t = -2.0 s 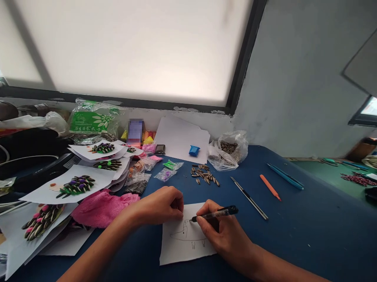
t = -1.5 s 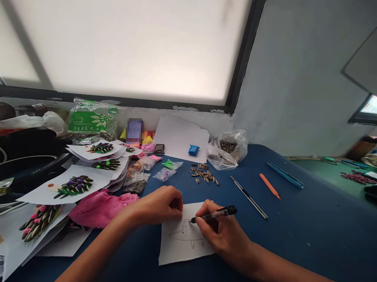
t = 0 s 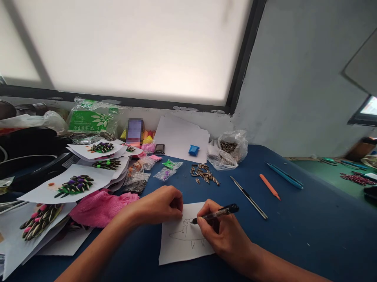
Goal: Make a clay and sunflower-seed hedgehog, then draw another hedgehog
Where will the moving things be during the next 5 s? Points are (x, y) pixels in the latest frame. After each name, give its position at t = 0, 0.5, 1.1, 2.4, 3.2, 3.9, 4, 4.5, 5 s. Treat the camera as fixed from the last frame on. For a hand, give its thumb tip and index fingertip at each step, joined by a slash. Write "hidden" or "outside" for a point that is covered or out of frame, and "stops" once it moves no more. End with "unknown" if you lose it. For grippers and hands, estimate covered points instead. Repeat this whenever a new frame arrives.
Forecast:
black marker pen: (216, 215) (215, 215) (219, 209) (215, 213) (217, 213) (217, 214) (216, 214) (222, 208) (219, 212)
right hand: (197, 219)/(201, 225) (197, 219)/(202, 225) (200, 213)/(205, 219) (199, 215)/(202, 222) (200, 216)/(203, 222) (199, 219)/(204, 224) (200, 219)/(204, 224) (204, 212)/(209, 219) (202, 215)/(205, 221)

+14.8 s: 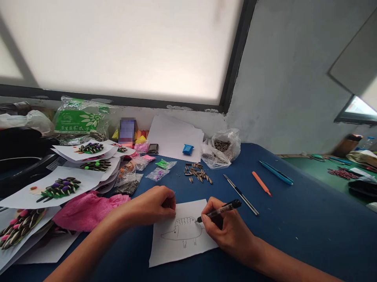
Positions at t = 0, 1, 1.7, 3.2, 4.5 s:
black marker pen: (219, 211) (217, 213) (219, 213) (206, 219) (208, 218)
right hand: (203, 217)/(206, 222) (201, 218)/(203, 223) (201, 219)/(205, 223) (189, 226)/(191, 229) (191, 223)/(195, 228)

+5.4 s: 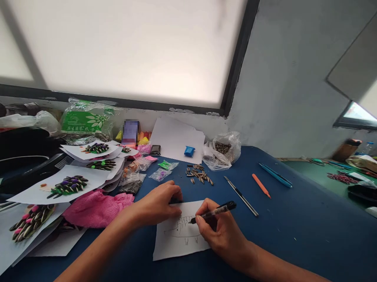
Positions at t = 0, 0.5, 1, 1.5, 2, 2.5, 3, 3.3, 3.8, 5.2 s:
black marker pen: (213, 212) (215, 205) (215, 210) (216, 208) (208, 192) (209, 193) (207, 194) (207, 194) (207, 195) (209, 196)
white paper with pen-drawn hedgehog: (181, 230) (183, 231) (184, 231) (184, 229) (184, 207) stops
left hand: (177, 210)/(179, 205) (177, 207)/(178, 204) (178, 208)/(181, 204) (179, 205)/(182, 205) (182, 189)/(183, 191) (185, 205)/(188, 195) (183, 215)/(190, 194) (188, 216)/(192, 190) stops
right hand: (196, 217)/(201, 223) (197, 209)/(200, 215) (199, 214)/(203, 218) (199, 214)/(203, 216) (196, 195)/(199, 198) (195, 196)/(197, 201) (194, 197)/(196, 202) (194, 197)/(195, 202) (194, 199)/(197, 204) (196, 198)/(199, 203)

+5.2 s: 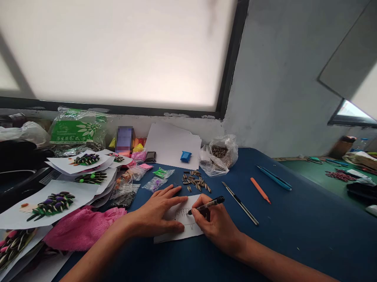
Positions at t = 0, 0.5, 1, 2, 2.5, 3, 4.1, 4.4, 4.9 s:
black marker pen: (206, 206) (209, 204) (208, 204) (213, 203) (210, 206) (210, 205) (212, 204) stops
right hand: (192, 209)/(195, 215) (195, 208)/(198, 214) (195, 208)/(196, 213) (199, 207)/(202, 212) (196, 208)/(199, 214) (197, 209)/(199, 215) (200, 208)/(202, 213) (199, 209)/(201, 214) (202, 208)/(204, 213)

